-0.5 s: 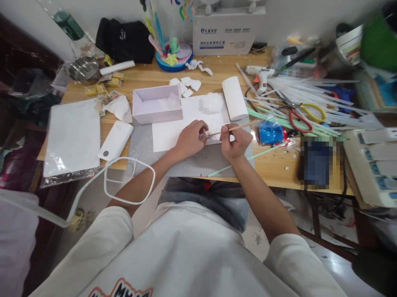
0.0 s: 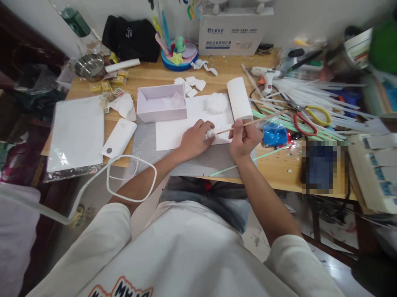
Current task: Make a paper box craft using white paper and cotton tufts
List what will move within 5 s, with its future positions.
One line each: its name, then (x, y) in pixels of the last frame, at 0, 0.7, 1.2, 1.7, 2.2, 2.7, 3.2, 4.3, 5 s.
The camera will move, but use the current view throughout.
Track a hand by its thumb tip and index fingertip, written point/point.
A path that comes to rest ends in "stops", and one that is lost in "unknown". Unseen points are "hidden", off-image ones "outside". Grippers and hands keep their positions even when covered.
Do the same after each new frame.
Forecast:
thin wooden stick: (239, 126) (238, 127) (235, 128) (236, 128) (236, 128) (238, 127) (237, 127) (245, 107) (246, 111)
small white paper piece: hidden hidden hidden hidden (187, 101) (208, 136) (199, 131) (224, 112) (221, 113)
left hand: (212, 137)/(213, 130) (209, 130)/(213, 130) (171, 97)/(169, 97) (171, 101)/(171, 100) (189, 108)/(187, 101) (213, 130)/(204, 135) (203, 122)/(197, 131) (225, 104)/(217, 112) (223, 116)/(216, 100)
right hand: (237, 122)/(230, 130) (232, 125)/(226, 133) (231, 125)/(225, 133) (230, 126)/(224, 132) (230, 125)/(225, 131) (231, 125)/(226, 132) (230, 125)/(225, 132) (230, 111)/(229, 119) (223, 113)/(228, 120)

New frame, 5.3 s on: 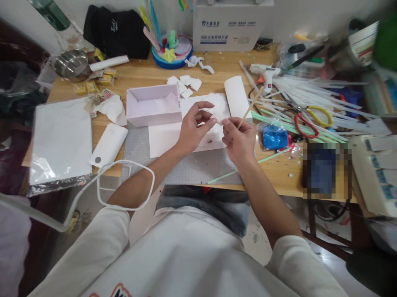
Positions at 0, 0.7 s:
thin wooden stick: (246, 115) (234, 111)
right hand: (223, 119)/(226, 124) (214, 115)/(216, 118)

